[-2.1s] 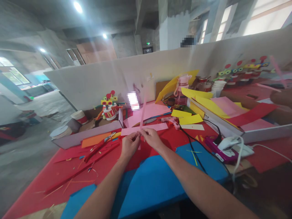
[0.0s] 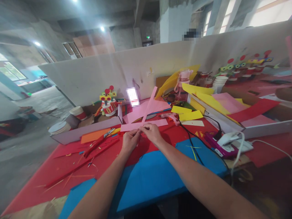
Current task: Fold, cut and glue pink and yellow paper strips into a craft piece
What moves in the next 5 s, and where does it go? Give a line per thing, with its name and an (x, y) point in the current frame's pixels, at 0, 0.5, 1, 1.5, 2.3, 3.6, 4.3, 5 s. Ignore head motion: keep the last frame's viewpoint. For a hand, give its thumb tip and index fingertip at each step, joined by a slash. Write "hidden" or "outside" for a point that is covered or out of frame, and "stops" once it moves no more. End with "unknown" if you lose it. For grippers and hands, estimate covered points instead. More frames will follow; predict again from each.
narrow folded pink paper strip: (146, 114) (149, 117) (149, 119) (150, 122) (142, 117) (139, 129) (140, 131) (135, 129)
left hand: (142, 130)/(141, 139) (144, 130)/(144, 137) (145, 131)/(144, 137) (145, 135)/(144, 140) (145, 133)/(146, 138) (136, 128)/(135, 131) (130, 126)/(128, 129) (122, 123)/(123, 124)
right hand: (138, 126)/(140, 132) (139, 125)/(142, 132) (143, 123)/(141, 125) (149, 118)/(147, 121) (141, 123)/(141, 130) (141, 130)/(139, 134) (139, 131)/(140, 137) (143, 127)/(143, 133)

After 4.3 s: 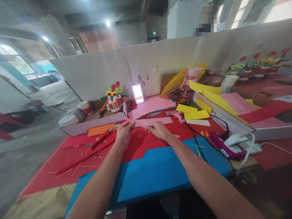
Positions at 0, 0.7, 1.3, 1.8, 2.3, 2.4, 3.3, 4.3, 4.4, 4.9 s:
narrow folded pink paper strip: (145, 127) (140, 124) (142, 127) (140, 124) (145, 127) (145, 127) (134, 123) (131, 117) (136, 115) (156, 127)
left hand: (136, 122)/(134, 124) (128, 118)/(129, 119) (137, 122)/(135, 125) (126, 117)/(127, 119) (145, 126)/(142, 130) (143, 124)/(140, 129) (126, 119)/(124, 123) (116, 116)/(113, 120) (117, 116)/(116, 119) (146, 126)/(148, 123)
right hand: (145, 127)/(145, 132) (148, 123)/(148, 130) (146, 127)/(146, 134) (149, 125)/(149, 130) (144, 128)/(145, 134) (144, 128)/(144, 134) (146, 128)/(149, 134) (156, 117)/(157, 123) (154, 117)/(155, 124) (152, 116)/(151, 121)

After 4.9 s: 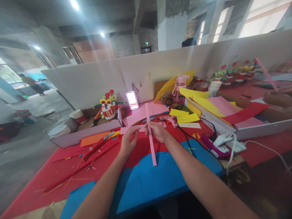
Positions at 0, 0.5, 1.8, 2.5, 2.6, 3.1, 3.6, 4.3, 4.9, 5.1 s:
narrow folded pink paper strip: (150, 133) (149, 157) (151, 159) (154, 157) (153, 157) (157, 145) (156, 117) (151, 117) (154, 120) (151, 116)
left hand: (141, 132)/(142, 129) (142, 133)/(139, 141) (144, 136)/(143, 142) (141, 133)/(138, 136) (140, 133)/(137, 136) (135, 132)/(133, 133) (144, 134)/(140, 137) (141, 133)/(140, 135) (141, 137)/(143, 134) (140, 134)/(142, 136)
right hand: (146, 122)/(145, 127) (141, 129)/(139, 133) (141, 133)/(138, 135) (140, 136)/(143, 138) (140, 135)/(142, 138) (140, 130)/(139, 136) (140, 128)/(140, 127) (142, 132)/(144, 134) (144, 131)/(144, 134) (142, 129)/(143, 132)

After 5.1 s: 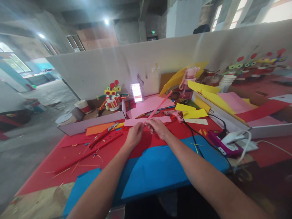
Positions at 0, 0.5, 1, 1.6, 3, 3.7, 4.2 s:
narrow folded pink paper strip: (156, 109) (158, 110) (161, 110) (164, 108) (154, 115) (148, 117) (145, 116)
left hand: (144, 126)/(145, 129) (145, 125)/(144, 130) (145, 124)/(143, 129) (147, 126)/(145, 129) (139, 125)/(136, 129) (136, 121)/(136, 131) (131, 120)/(130, 131)
right hand: (146, 121)/(146, 125) (147, 118)/(147, 123) (149, 116)/(148, 120) (147, 118)/(148, 124) (150, 115)/(152, 119) (148, 116)/(148, 121) (156, 110)/(157, 118)

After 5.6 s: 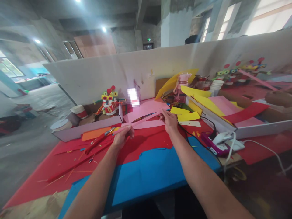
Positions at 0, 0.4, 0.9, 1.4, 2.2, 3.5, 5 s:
narrow folded pink paper strip: (142, 120) (144, 120) (152, 117) (152, 115) (147, 114) hidden (165, 103)
wide flat pink paper strip: (145, 125) (145, 125) (145, 125) (145, 125) (144, 124) (144, 137) (144, 137)
red-handled scissors: (147, 116) (147, 116) (147, 116) (147, 116) (147, 116) (148, 117) (140, 124)
left hand: (131, 126)/(133, 134) (130, 123)/(133, 130) (137, 125)/(140, 132) (143, 130)/(144, 136) (130, 128)/(132, 129) (138, 125)/(139, 118) (135, 131)/(138, 122)
right hand: (161, 109)/(161, 114) (158, 112)/(155, 115) (143, 120)/(142, 126) (148, 117)/(147, 120) (147, 122)/(148, 127) unknown

